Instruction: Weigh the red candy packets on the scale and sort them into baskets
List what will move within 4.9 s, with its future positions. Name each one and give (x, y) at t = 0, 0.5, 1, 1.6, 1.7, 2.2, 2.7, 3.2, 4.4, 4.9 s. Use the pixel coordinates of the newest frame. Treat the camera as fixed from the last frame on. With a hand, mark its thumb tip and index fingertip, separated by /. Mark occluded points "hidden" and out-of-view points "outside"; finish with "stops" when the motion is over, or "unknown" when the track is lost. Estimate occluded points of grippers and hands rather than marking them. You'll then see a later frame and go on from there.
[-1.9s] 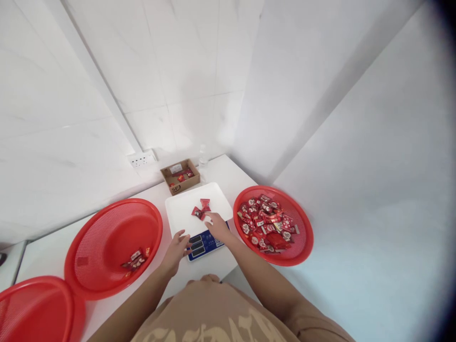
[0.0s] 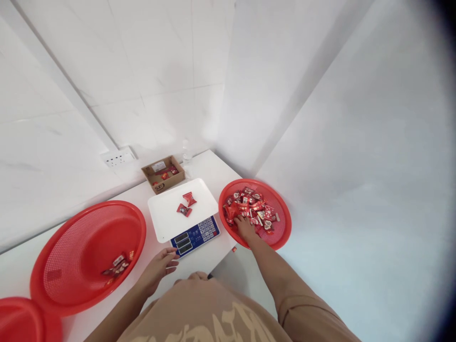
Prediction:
red candy packet with yellow lettering: hidden hidden hidden (196, 230) (191, 234) (199, 223) (195, 207) stops
red candy packet with white dots: hidden hidden hidden hidden (188, 238) (175, 237) (178, 239) (188, 228) (192, 217) (192, 217)
red and white candy packet: hidden hidden hidden hidden hidden (178, 244) (183, 249) (178, 237) (176, 221) (176, 221)
left hand: (178, 251)/(177, 251) (176, 251)/(176, 251) (173, 251)/(173, 251) (189, 225)/(188, 221) (191, 230)/(188, 225) (178, 238)/(175, 231) (185, 243)/(181, 237) (178, 241)/(173, 235) (173, 247)/(172, 245) (175, 248)/(174, 247)
right hand: (237, 226)/(233, 219) (226, 220)/(229, 212) (241, 215)/(237, 213) (194, 231)/(194, 230) (189, 237)/(187, 234) (194, 224)/(196, 212) (185, 235)/(184, 232) (186, 225)/(187, 223) (247, 222)/(250, 215) (246, 219)/(247, 221)

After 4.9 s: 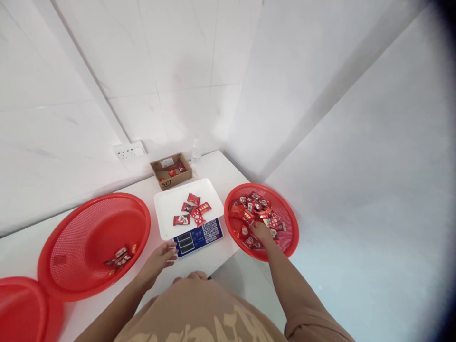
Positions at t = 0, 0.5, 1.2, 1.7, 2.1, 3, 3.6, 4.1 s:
red plastic basket: (94, 246) (94, 246) (94, 246) (94, 246) (94, 246) (94, 246) (89, 249) outside
left hand: (179, 248)/(177, 246) (179, 251)/(178, 248) (176, 254)/(175, 251) (176, 254)/(176, 251) (177, 254)/(177, 250) (170, 256)/(171, 252) (134, 252)/(132, 243) unknown
right hand: (251, 224)/(251, 227) (236, 230)/(234, 228) (213, 214)/(211, 209) (230, 214)/(228, 207) (230, 220)/(228, 214) (184, 224)/(182, 213) (220, 220)/(221, 210) (223, 227)/(224, 215)

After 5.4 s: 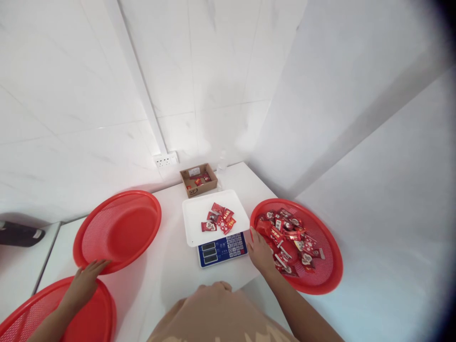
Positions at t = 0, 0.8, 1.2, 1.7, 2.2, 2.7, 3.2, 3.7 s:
red plastic basket: (118, 232) (118, 232) (118, 232) (118, 232) (131, 233) (146, 247) stops
dark red candy packet: (212, 217) (212, 217) (212, 217) (212, 217) (212, 217) (212, 217) (209, 215) (199, 212)
red candy packet with white dots: (223, 225) (223, 225) (223, 225) (223, 225) (223, 225) (220, 221) (220, 217) (206, 213)
red and white candy packet: (208, 226) (211, 225) (213, 231) (232, 233) hidden hidden hidden hidden
left hand: (87, 281)/(108, 262) (207, 230)/(210, 224) (209, 234)/(211, 233) (193, 232)/(191, 220) (163, 247)/(161, 240) (173, 269)/(175, 267) (173, 273)/(175, 274) (173, 274)/(174, 274)
right hand: (250, 241)/(250, 228) (250, 241)/(251, 228) (247, 241)/(248, 228) (235, 232)/(232, 233) (262, 228)/(267, 217) (217, 226)/(224, 210) (223, 220)/(219, 214) (202, 216)/(201, 208)

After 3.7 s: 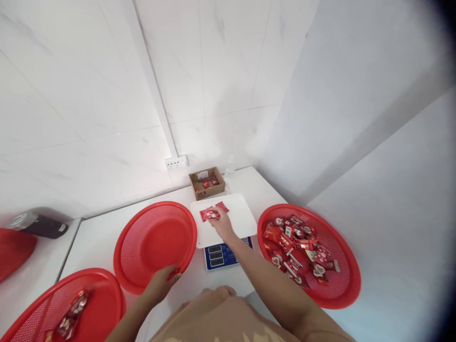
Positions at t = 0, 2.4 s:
red plastic basket: (155, 247) (145, 223)
red candy packet with white dots: (213, 215) (154, 234)
left hand: (180, 273)/(181, 274) (195, 255)/(195, 246)
right hand: (209, 218)/(208, 211) (281, 246)/(281, 245)

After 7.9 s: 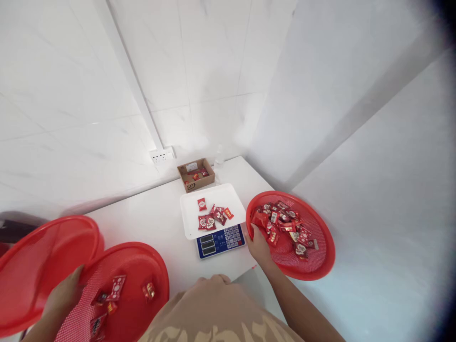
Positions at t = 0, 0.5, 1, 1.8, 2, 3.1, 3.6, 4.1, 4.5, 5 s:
red plastic basket: (44, 271) (112, 226) (133, 229) (145, 239) stops
small orange candy packet: (228, 213) (228, 213) (227, 212) hidden hidden (157, 234) stops
bunch of red candy packets: (217, 216) (217, 216) (216, 216) (216, 203) (170, 217) (141, 245) stops
left hand: (80, 279)/(85, 268) (95, 271)/(112, 258) (158, 250)/(161, 239) (170, 270)/(169, 247) (175, 262)/(176, 244) (173, 264)/(176, 246) (172, 259)/(175, 245) (203, 247)/(204, 239) (263, 235)/(260, 244) (259, 228)/(253, 230)
right hand: (247, 232)/(251, 224) (247, 233)/(251, 224) (215, 226)/(220, 209) (214, 204)/(214, 199) (177, 225)/(178, 206) unknown

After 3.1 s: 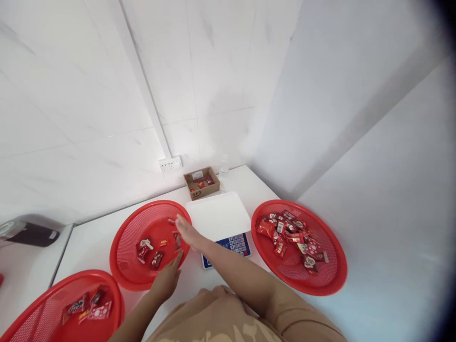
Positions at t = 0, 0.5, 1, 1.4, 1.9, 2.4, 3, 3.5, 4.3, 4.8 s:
red candy packet with white label: hidden hidden hidden hidden hidden (282, 226) (256, 213) (224, 223) stops
large plain red candy packet: hidden hidden hidden hidden hidden hidden hidden hidden (261, 209) (229, 213)
left hand: (178, 271)/(181, 253) (177, 266)/(180, 252) (209, 255)/(210, 246) (269, 245)/(267, 254) (265, 237)/(259, 240) (246, 242)/(240, 243) (243, 243)/(238, 245) (222, 244)/(216, 243) (199, 237)/(195, 238) (205, 240)/(201, 240)

